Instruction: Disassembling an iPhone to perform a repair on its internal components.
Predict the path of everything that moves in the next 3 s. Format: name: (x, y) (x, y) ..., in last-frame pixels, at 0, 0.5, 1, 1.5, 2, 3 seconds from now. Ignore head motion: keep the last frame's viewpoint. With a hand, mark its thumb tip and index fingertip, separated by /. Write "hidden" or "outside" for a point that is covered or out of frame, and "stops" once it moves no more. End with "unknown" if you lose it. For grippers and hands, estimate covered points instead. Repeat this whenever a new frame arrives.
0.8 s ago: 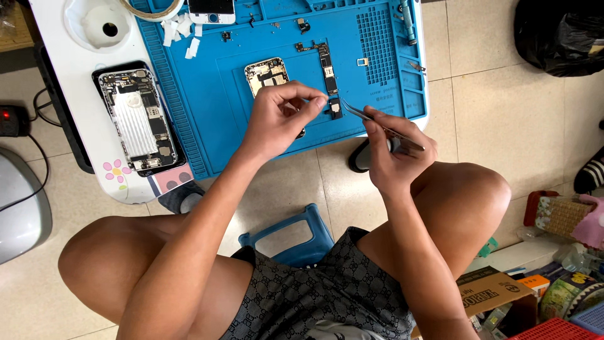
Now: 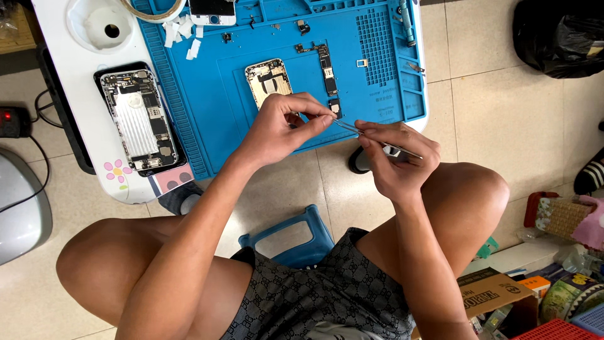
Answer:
metal tweezers: (377, 139) (375, 148) (378, 140) (359, 126) stops
left hand: (332, 121)/(339, 116) (333, 128)/(338, 126) (333, 126)/(340, 120) (317, 126)/(319, 102) (311, 129)/(320, 108) (312, 128)/(322, 103)
right hand: (356, 133)/(363, 137) (356, 138)/(359, 148) (360, 131)/(362, 139) (345, 118)/(347, 117) (341, 121)/(342, 119) (345, 118)/(346, 116)

